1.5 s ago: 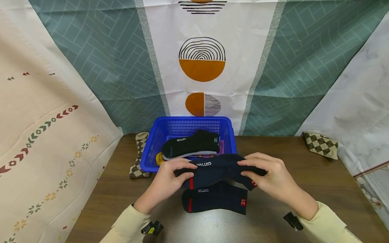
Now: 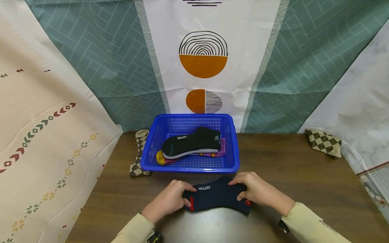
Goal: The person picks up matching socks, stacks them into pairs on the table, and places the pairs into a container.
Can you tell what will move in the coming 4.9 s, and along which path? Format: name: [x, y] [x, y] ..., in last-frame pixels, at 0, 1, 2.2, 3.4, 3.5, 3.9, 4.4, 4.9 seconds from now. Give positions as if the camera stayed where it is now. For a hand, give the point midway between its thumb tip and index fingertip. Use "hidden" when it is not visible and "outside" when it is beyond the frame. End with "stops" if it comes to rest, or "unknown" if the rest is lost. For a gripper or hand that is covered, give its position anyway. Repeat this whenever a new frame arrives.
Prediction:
right hand: [232, 193] [232, 194] [236, 203] [237, 192] [238, 193] [240, 198] [241, 194] [249, 202]

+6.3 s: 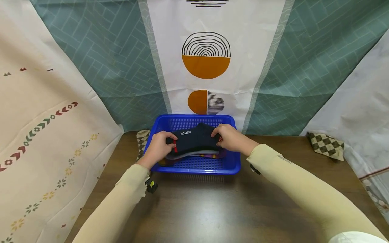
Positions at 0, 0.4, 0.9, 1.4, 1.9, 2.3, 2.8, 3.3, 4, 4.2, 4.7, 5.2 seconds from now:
beige and brown argyle sock: [142, 144] [142, 144] [142, 144] [142, 144] [142, 144] [142, 144] [142, 144] [142, 144] [142, 144] [148, 154] [146, 158] [176, 203]
left hand: [174, 143] [174, 143] [173, 144] [169, 141] [169, 144] [181, 142] [197, 165] [198, 173] [129, 152] [141, 159] [148, 174] [176, 198]
right hand: [213, 141] [212, 141] [213, 142] [213, 139] [213, 141] [213, 140] [234, 156] [245, 178] [251, 181] [250, 181] [248, 184] [237, 194]

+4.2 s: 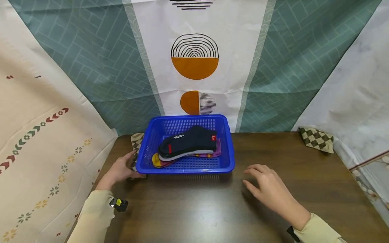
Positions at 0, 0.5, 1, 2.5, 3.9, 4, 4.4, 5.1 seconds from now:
beige and brown argyle sock: [134, 155] [134, 159] [163, 201] [223, 185] [222, 178] [221, 180] [221, 192] [219, 194]
left hand: [136, 162] [143, 177] [171, 199] [221, 187] [193, 182] [194, 184] [193, 196] [182, 192]
right hand: [243, 178] [241, 181] [231, 191] [228, 185] [251, 174] [251, 174] [251, 187] [250, 193]

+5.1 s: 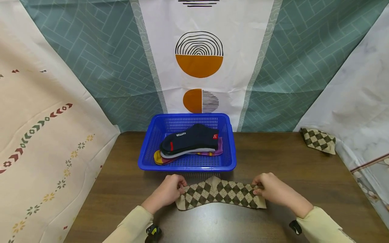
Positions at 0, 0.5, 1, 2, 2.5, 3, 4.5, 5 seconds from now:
beige and brown argyle sock: [318, 140] [318, 140] [318, 140] [318, 140] [322, 138] [319, 141] [255, 151] [230, 174]
left hand: [183, 189] [187, 189] [186, 202] [182, 203] [182, 203] [182, 203] [204, 180] [220, 177]
right hand: [251, 192] [251, 187] [248, 200] [284, 140] [297, 131] [295, 139] [261, 153] [232, 175]

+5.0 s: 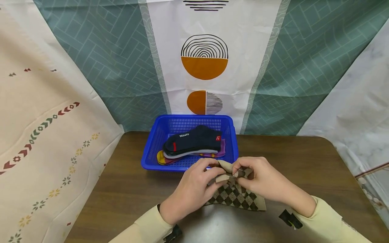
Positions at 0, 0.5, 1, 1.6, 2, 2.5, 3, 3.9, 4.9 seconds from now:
beige and brown argyle sock: [233, 174] [224, 185] [221, 173] [224, 161] [230, 170] [227, 166] [219, 169] [226, 188] [222, 191]
left hand: [223, 177] [213, 168] [215, 160] [224, 174] [225, 182] [214, 180] [198, 178] [190, 193] [188, 192]
right hand: [235, 176] [234, 184] [225, 177] [230, 151] [236, 147] [248, 144] [250, 157] [260, 192] [250, 198]

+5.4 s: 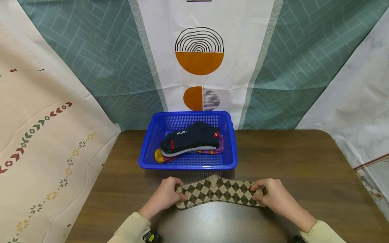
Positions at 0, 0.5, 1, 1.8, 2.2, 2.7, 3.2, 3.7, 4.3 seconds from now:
left hand: [184, 193] [190, 188] [189, 193] [184, 194] [184, 190] [184, 192] [183, 188] [183, 194] [185, 196]
right hand: [250, 195] [245, 189] [217, 192] [239, 188] [250, 188] [252, 192] [250, 189] [251, 195] [250, 197]

